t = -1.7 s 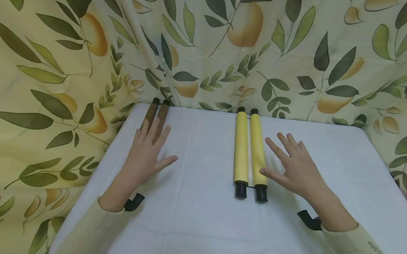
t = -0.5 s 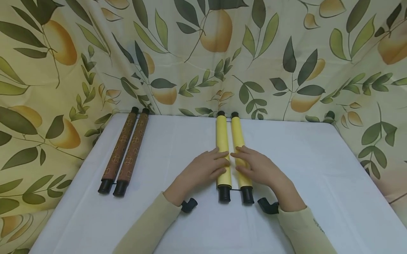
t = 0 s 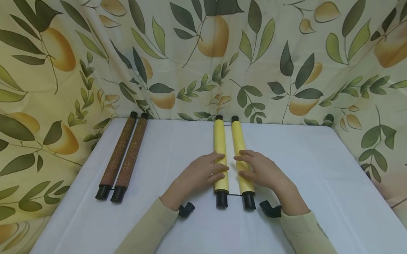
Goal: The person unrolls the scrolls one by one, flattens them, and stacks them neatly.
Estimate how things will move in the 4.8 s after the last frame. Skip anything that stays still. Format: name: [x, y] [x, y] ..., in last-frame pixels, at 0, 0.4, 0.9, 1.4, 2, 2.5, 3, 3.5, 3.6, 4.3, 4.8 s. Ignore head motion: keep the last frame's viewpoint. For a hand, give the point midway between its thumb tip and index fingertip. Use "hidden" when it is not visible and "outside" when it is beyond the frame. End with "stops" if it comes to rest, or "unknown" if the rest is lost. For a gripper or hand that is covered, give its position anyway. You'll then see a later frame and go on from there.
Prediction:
left hand: [233, 173] [232, 172] [230, 170] [228, 169] [224, 168] [224, 168] [220, 167] [218, 165] [217, 165] [214, 160] [208, 159]
right hand: [244, 166] [247, 168] [252, 166] [253, 167] [258, 167] [259, 167] [260, 167] [262, 166] [262, 166] stops

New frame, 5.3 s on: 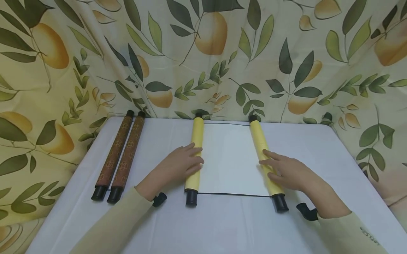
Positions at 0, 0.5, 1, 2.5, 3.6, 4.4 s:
left hand: [208, 165] [204, 167] [201, 166] [190, 168] [182, 164] [176, 165]
right hand: [270, 169] [270, 173] [275, 175] [284, 175] [289, 178] [294, 178]

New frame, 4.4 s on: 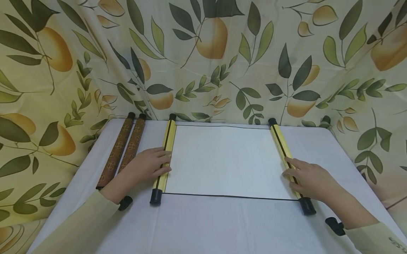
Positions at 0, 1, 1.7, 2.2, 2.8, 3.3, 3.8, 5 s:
brown patterned scroll with black end caps: [122, 154] [122, 154] [122, 154] [122, 154] [122, 154] [122, 154] [124, 155] [137, 161]
left hand: [176, 167] [171, 166] [171, 166] [162, 161] [123, 151] [115, 157] [124, 154] [142, 154]
right hand: [293, 180] [303, 182] [304, 181] [284, 172] [204, 158] [154, 149] [138, 153] [147, 159]

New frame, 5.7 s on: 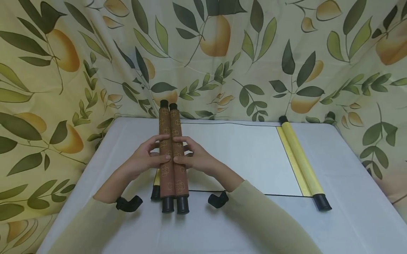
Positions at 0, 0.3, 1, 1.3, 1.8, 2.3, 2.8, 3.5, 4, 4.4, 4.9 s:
brown patterned scroll with black end caps: [172, 153] [190, 150] [213, 144] [218, 143] [220, 145] [219, 144] stops
left hand: [177, 146] [195, 145] [215, 141] [218, 139] [221, 142] [219, 142] [218, 141] [217, 138] [215, 137] stops
right hand: [181, 149] [200, 147] [224, 137] [230, 135] [231, 140] [232, 140] [233, 139] stops

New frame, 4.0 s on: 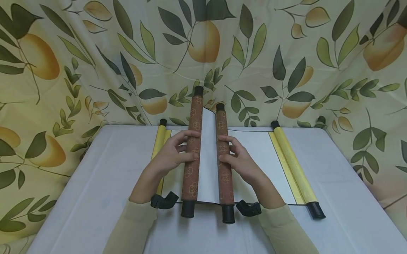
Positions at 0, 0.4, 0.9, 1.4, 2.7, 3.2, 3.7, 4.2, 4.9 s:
left hand: [206, 145] [206, 145] [204, 144] [204, 144] [201, 143] [199, 142] [198, 141] [196, 139] [194, 138]

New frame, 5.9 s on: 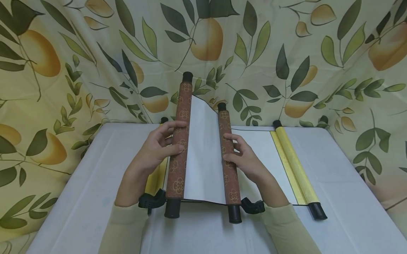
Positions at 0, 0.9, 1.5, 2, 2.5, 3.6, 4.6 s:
brown patterned scroll with black end caps: [205, 149] [204, 148] [203, 148] [202, 147] [200, 147] [194, 145] [189, 144]
left hand: [192, 136] [189, 135] [186, 133] [182, 131] [179, 129] [169, 124] [162, 123]

